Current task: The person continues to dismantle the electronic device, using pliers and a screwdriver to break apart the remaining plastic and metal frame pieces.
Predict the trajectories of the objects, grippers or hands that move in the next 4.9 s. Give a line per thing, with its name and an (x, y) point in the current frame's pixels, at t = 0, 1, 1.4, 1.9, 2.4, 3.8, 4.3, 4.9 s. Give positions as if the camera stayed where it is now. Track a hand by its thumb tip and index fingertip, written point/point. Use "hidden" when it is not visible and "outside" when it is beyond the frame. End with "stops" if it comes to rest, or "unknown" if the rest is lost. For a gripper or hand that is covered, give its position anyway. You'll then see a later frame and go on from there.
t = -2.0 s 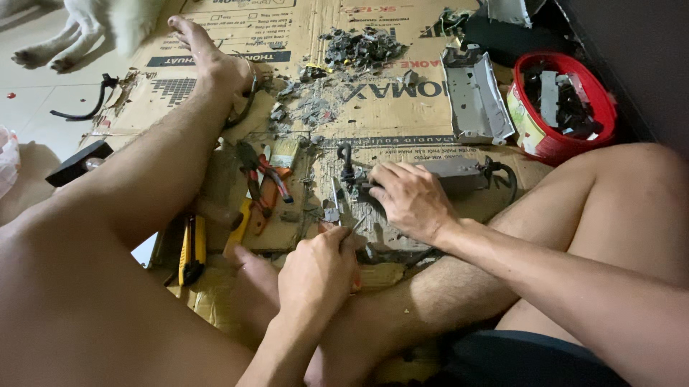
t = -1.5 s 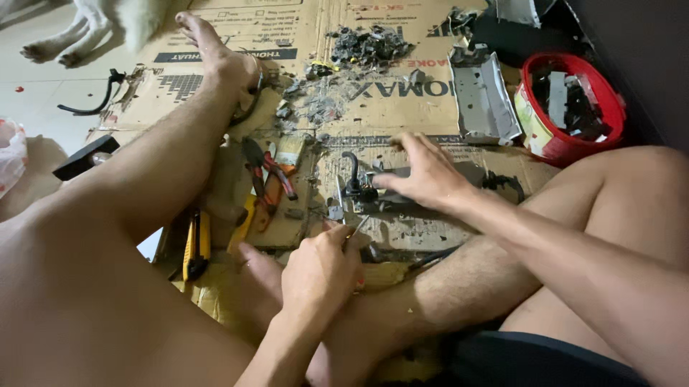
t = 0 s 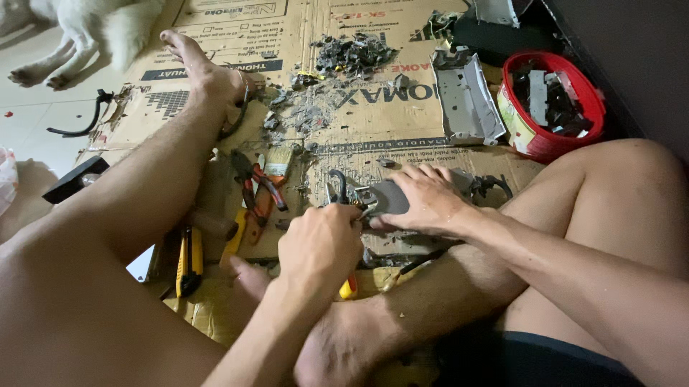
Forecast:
dark-handled screwdriver: (355, 219) (364, 223) (365, 222) (375, 211) (380, 214) hidden (371, 211) (379, 207)
left hand: (354, 227)/(362, 225) (361, 230)/(371, 230) (358, 232)/(370, 236) (363, 228)/(373, 231) (378, 218)/(382, 216) (371, 204)/(369, 206) (365, 242)/(370, 202) (383, 213)/(385, 204)
right hand: (375, 222)/(386, 179) (383, 194)/(385, 184) (394, 179)/(405, 159) (396, 220)/(403, 176) (398, 216)/(404, 174) (401, 213)/(403, 174) (395, 214)/(403, 168) (398, 207)/(406, 169)

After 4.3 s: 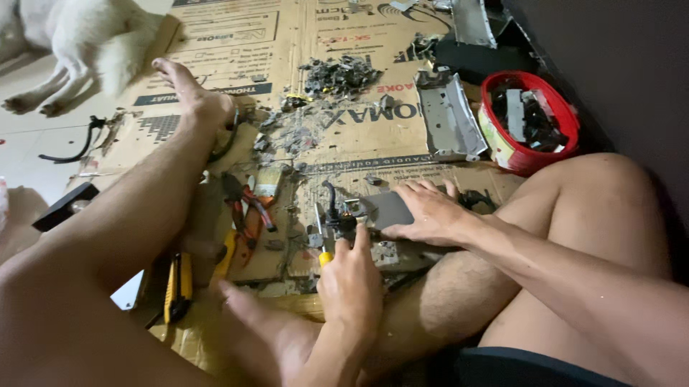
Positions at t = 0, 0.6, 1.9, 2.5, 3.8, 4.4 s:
dark-handled screwdriver: (358, 231) (366, 228) (354, 225) (354, 240) (373, 234) (372, 236)
left hand: (353, 263)/(357, 222) (370, 233)/(372, 224) (353, 250)/(358, 229) (357, 244)/(363, 234) (365, 260)/(375, 240) (365, 261)/(371, 232)
right hand: (384, 233)/(390, 188) (386, 226)/(393, 189) (367, 198)/(371, 194) (379, 228)/(395, 180) (401, 239)/(398, 195) (403, 238)/(399, 197)

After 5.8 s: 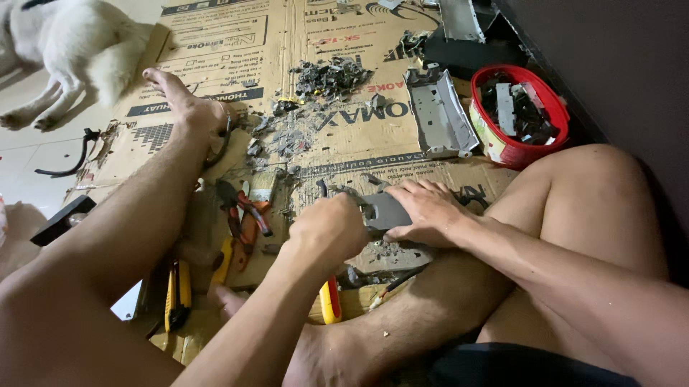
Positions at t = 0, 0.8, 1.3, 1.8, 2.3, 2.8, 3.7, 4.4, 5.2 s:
dark-handled screwdriver: hidden hidden (360, 239) (357, 241) (355, 250) (360, 233) hidden (343, 239) (350, 255)
left hand: (356, 228)/(354, 234) (358, 247)/(363, 244) (362, 238)/(363, 235) (362, 242)/(366, 240) (355, 255)/(355, 237) (353, 242)/(368, 239) (365, 237)/(360, 246) (346, 244)/(346, 228) (349, 257)/(351, 249)
right hand: (386, 236)/(390, 190) (385, 234)/(387, 190) (373, 228)/(364, 204) (360, 214)/(355, 210) (376, 236)/(382, 186) (377, 228)/(387, 191) (385, 238)/(392, 190) (376, 238)/(391, 192) (372, 223)/(355, 217)

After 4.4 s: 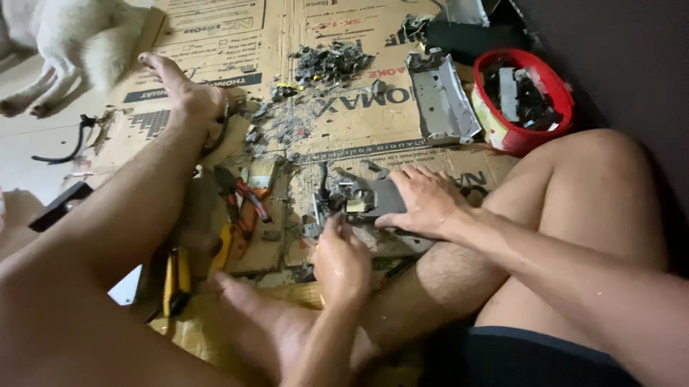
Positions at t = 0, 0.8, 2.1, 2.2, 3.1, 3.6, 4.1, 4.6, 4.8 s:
dark-handled screwdriver: (342, 226) (349, 242) hidden hidden hidden hidden hidden (348, 220) (348, 217)
left hand: (345, 231)/(345, 215) (348, 243)/(350, 235) (343, 207)/(340, 218) (352, 215)/(348, 223) (355, 237)/(361, 243) (344, 232)/(347, 238) (367, 238)/(361, 240) (344, 246)/(350, 241) (341, 225)/(342, 229)
right hand: (375, 224)/(390, 178) (371, 209)/(354, 204) (377, 228)/(384, 179) (382, 224)/(387, 180) (378, 222)/(384, 179) (358, 215)/(382, 180) (379, 222)/(382, 178) (369, 220)/(382, 176) (370, 219)/(383, 176)

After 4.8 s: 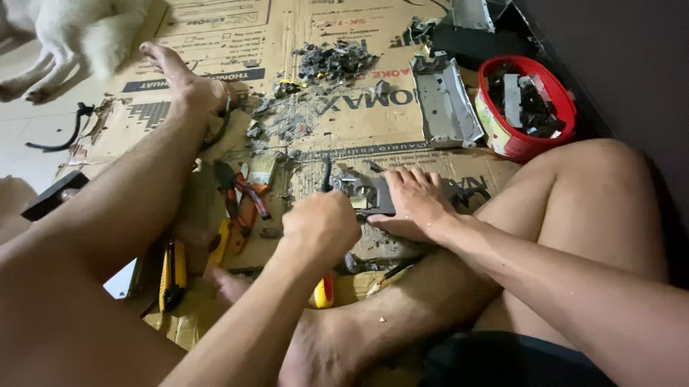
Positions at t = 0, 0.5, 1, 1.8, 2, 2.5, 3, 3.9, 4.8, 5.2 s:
dark-handled screwdriver: (348, 219) (347, 212) (354, 232) (351, 231) (351, 231) (355, 233) (357, 223) hidden hidden hidden
left hand: (341, 227)/(342, 231) (353, 202)/(350, 203) (358, 237)/(359, 230) (352, 232)/(347, 234) (353, 239)/(357, 247) (356, 240)/(361, 235) (359, 230)/(367, 229) (372, 229)/(363, 236) (363, 241)/(370, 235) (364, 248)/(364, 237)
right hand: (370, 222)/(385, 179) (371, 219)/(385, 184) (367, 223)/(386, 182) (352, 214)/(387, 183) (354, 215)/(388, 181) (369, 223)/(387, 179) (376, 224)/(388, 182) stops

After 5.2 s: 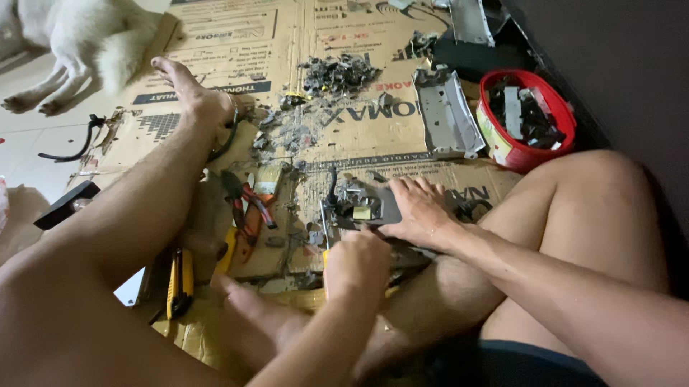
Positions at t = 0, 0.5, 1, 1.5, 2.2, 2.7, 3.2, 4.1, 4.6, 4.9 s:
dark-handled screwdriver: hidden (358, 238) (339, 250) (340, 252) (338, 255) (357, 237) (346, 233) (342, 246) (339, 254) (338, 255)
left hand: (365, 257)/(366, 246) (337, 258)/(357, 249) (339, 256)/(343, 269) (340, 254)/(344, 266) (331, 264)/(336, 277) (343, 256)/(336, 261) (334, 247)/(332, 253) (338, 274)/(336, 277) (339, 258)/(341, 264) (338, 258)/(339, 267)
right hand: (381, 232)/(390, 193) (375, 235)/(388, 190) (355, 231)/(389, 175) (352, 248)/(385, 177) (367, 243)/(372, 193) (358, 245)/(377, 201) (365, 251)/(377, 200) (362, 245)/(356, 199) (369, 250)/(350, 224) (361, 251)/(352, 230)

